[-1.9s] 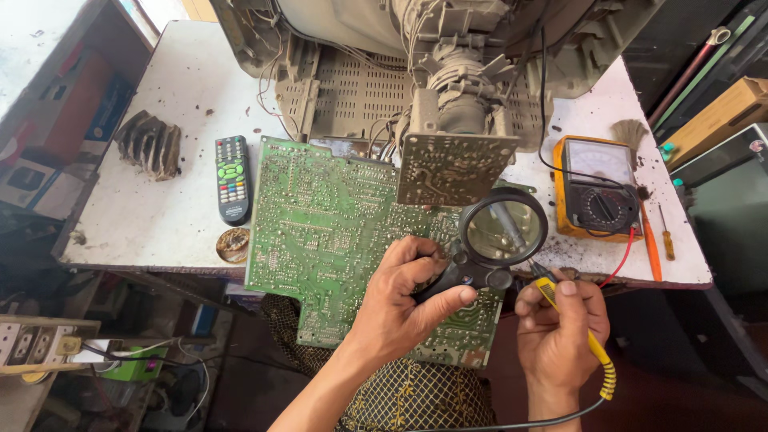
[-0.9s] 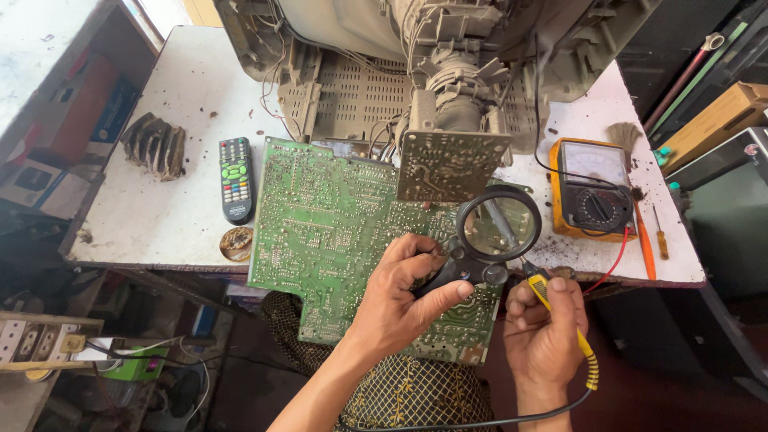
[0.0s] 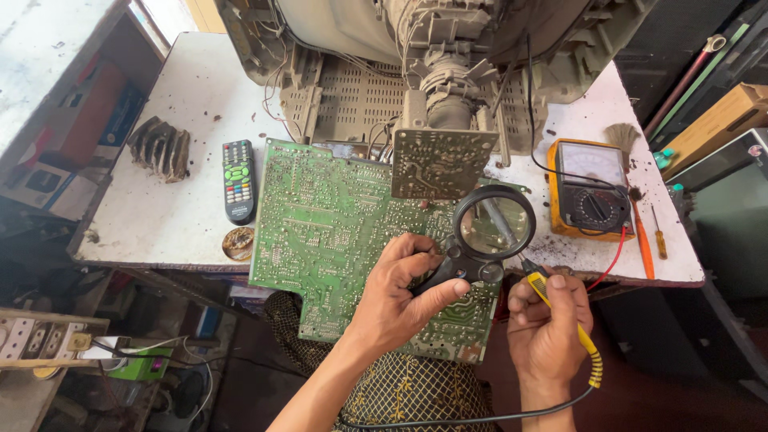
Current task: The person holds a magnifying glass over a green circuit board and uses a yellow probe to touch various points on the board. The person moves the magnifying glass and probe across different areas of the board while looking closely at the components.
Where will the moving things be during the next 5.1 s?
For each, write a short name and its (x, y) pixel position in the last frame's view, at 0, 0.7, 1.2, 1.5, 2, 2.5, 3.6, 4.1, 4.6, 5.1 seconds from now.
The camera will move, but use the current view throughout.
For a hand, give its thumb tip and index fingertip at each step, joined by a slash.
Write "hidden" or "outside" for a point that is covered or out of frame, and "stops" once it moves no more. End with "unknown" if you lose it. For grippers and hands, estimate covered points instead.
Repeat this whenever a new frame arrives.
black magnifying glass: (482, 239) (492, 243) (494, 224) stops
yellow soldering iron probe: (540, 286) (582, 270) (593, 199) (593, 190) (590, 187) (588, 187) (552, 255) (544, 260) (538, 259) (535, 258)
left hand: (465, 293)/(444, 269) (472, 300)/(451, 275) (479, 265)/(465, 248) stops
right hand: (557, 279)/(546, 278) (600, 261)/(589, 258) (601, 186)/(594, 191) (598, 176)/(589, 183) (594, 173)/(586, 179) (593, 174)/(584, 179) (564, 248)/(558, 247) (555, 253)/(550, 251) (549, 255)/(543, 256) (546, 252)/(539, 258)

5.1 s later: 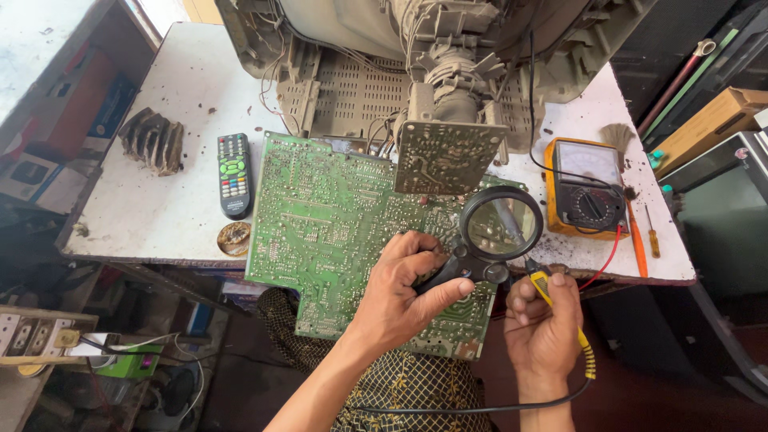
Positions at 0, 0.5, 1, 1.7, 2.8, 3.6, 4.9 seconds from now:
black magnifying glass: (490, 239) (488, 236) (487, 235) (490, 235) (477, 251) (470, 246) (401, 256)
yellow soldering iron probe: (542, 284) (537, 284) (543, 282) (549, 278) (563, 297) (531, 287) (668, 309)
left hand: (470, 293)/(448, 268) (469, 289)/(448, 263) (469, 287)/(447, 262) (471, 285)/(452, 262) (458, 304)/(438, 278) (455, 295)/(437, 274) (390, 308)/(379, 289)
right hand: (558, 277)/(548, 285) (553, 277)/(543, 285) (557, 277)/(553, 279) (566, 271)/(553, 269) (584, 291)/(566, 295) (545, 279)/(537, 278) (713, 332)/(690, 295)

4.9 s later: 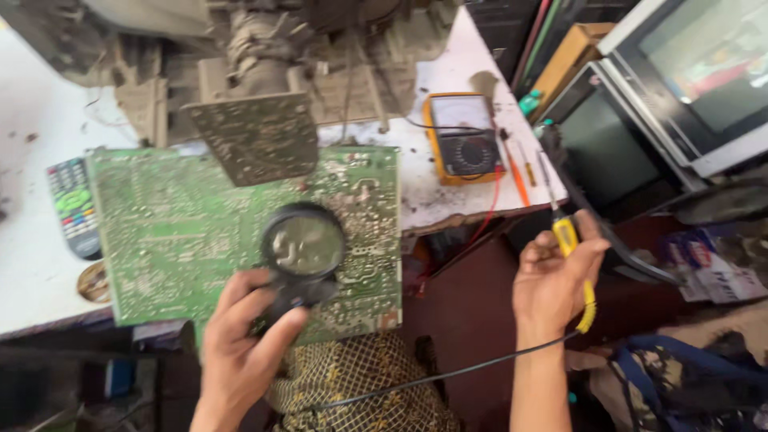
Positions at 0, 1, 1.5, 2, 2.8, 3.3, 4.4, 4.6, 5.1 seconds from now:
black magnifying glass: (300, 256) (362, 231) (370, 223) (369, 223) (361, 228) (373, 221) stops
yellow soldering iron probe: (566, 235) (453, 231) (440, 224) (437, 219) (576, 192) (507, 234) (441, 242) stops
small amber-handled screwdriver: (528, 167) (438, 206) (393, 226) (392, 225) (548, 171) (517, 170) stops
left hand: (301, 316)/(284, 299) (356, 285)/(335, 270) (365, 279)/(345, 260) (363, 280)/(342, 263) (361, 282)/(345, 271) (366, 275)/(349, 260) (367, 268)/(352, 253) stops
right hand: (605, 246)/(581, 218) (418, 246)/(441, 231) (403, 232)/(428, 221) (401, 229)/(425, 218) (555, 183)/(573, 179) (531, 240)/(508, 219) (452, 236)/(438, 239) (450, 237)/(433, 245) (449, 238)/(435, 227)

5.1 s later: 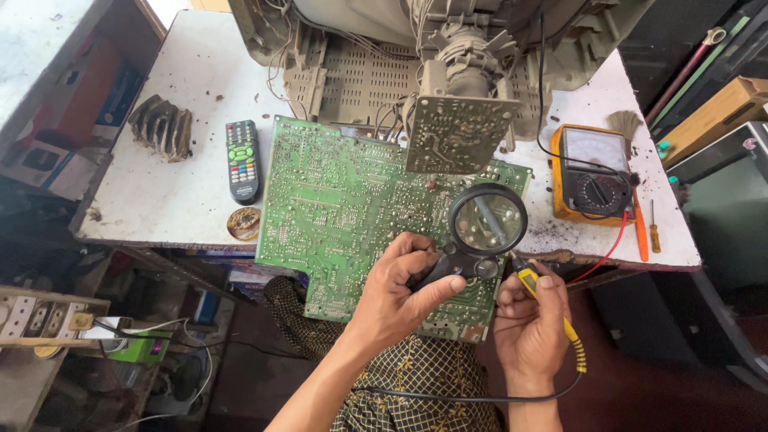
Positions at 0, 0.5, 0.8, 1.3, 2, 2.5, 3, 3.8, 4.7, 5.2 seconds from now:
black magnifying glass: (478, 236) (476, 234) (477, 233) (478, 234) (477, 232) (477, 232) (478, 230) (480, 227) (481, 226) (463, 211)
yellow soldering iron probe: (532, 282) (531, 281) (538, 278) (539, 270) (541, 268) (544, 269) (547, 267) (543, 264) (540, 260) (537, 259)
left hand: (462, 286)/(443, 265) (461, 284)/(441, 267) (460, 284)/(442, 268) (462, 283)/(444, 264) (460, 282)/(443, 264) (461, 281)/(442, 266) (462, 280)/(445, 262) (463, 279)/(447, 264) (467, 275)/(448, 262) (454, 261)/(438, 253)
right hand: (548, 281)/(533, 265) (541, 277)/(534, 270) (553, 271)/(542, 267) (554, 265)/(543, 260) (555, 261)/(542, 257) (559, 263)/(548, 257) (561, 261)/(551, 253) (556, 258)/(550, 250) (554, 254)/(547, 248) (549, 254)/(546, 251)

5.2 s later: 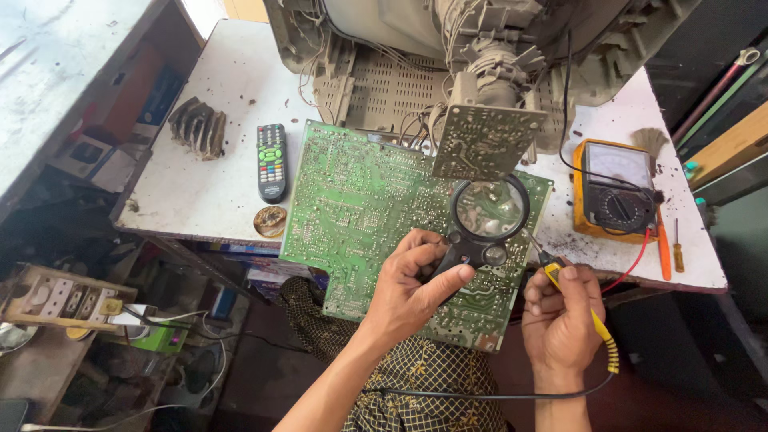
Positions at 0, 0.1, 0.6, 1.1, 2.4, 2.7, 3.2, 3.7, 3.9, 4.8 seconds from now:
black magnifying glass: (481, 223) (481, 223) (478, 228) (474, 228) (333, 276) (371, 217) (380, 224) (387, 231) (415, 278) (445, 294)
yellow soldering iron probe: (557, 277) (556, 276) (557, 278) (556, 277) (567, 342) (562, 351) (542, 360) (532, 362) (536, 371) (517, 354)
left hand: (470, 274)/(453, 265) (470, 274)/(455, 266) (467, 278)/(450, 266) (464, 279)/(448, 266) (340, 319)/(341, 308) (374, 268)/(369, 257) (381, 272)/(373, 261) (385, 281)/(377, 273) (409, 326)/(397, 313) (440, 345)/(426, 327)
right hand: (569, 273)/(566, 270) (569, 272)/(565, 271) (569, 271)/(563, 273) (569, 272)/(563, 272) (586, 335)/(557, 337) (582, 344)/(554, 345) (570, 346)/(531, 344) (555, 352)/(520, 354) (559, 365)/(528, 375) (534, 351)/(515, 340)

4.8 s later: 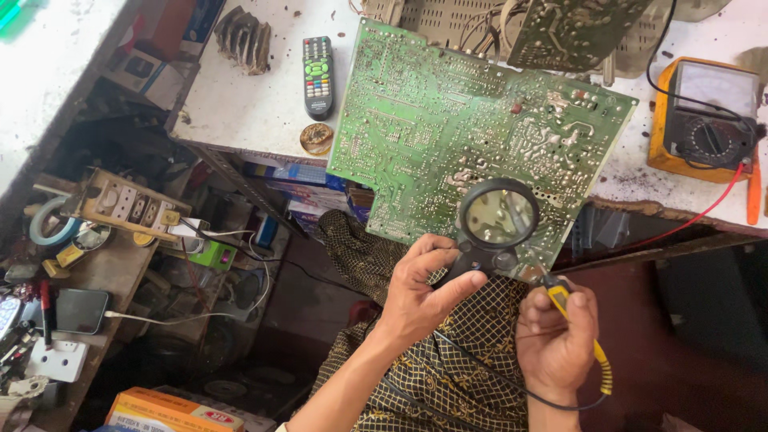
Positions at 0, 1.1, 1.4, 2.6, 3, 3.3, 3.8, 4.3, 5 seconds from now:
black magnifying glass: (491, 229) (483, 212) (485, 216) (528, 250) (530, 249) (540, 253) (547, 254) stops
yellow soldering iron probe: (562, 300) (551, 298) (550, 297) (583, 331) (589, 324) (600, 321) (600, 316) (598, 310) (604, 313)
left hand: (481, 281)/(466, 263) (475, 266)/(463, 248) (477, 268)/(460, 249) (514, 299)/(499, 278) (515, 300)/(501, 278) (525, 303)/(506, 280) (531, 304)/(515, 281) stops
right hand: (582, 298)/(561, 286) (572, 295)/(549, 282) (572, 295)/(549, 282) (613, 334)/(581, 321) (607, 322)/(596, 308) (607, 326)/(614, 314) (608, 318)/(611, 307) (606, 313)/(606, 301) (612, 314)/(614, 303)

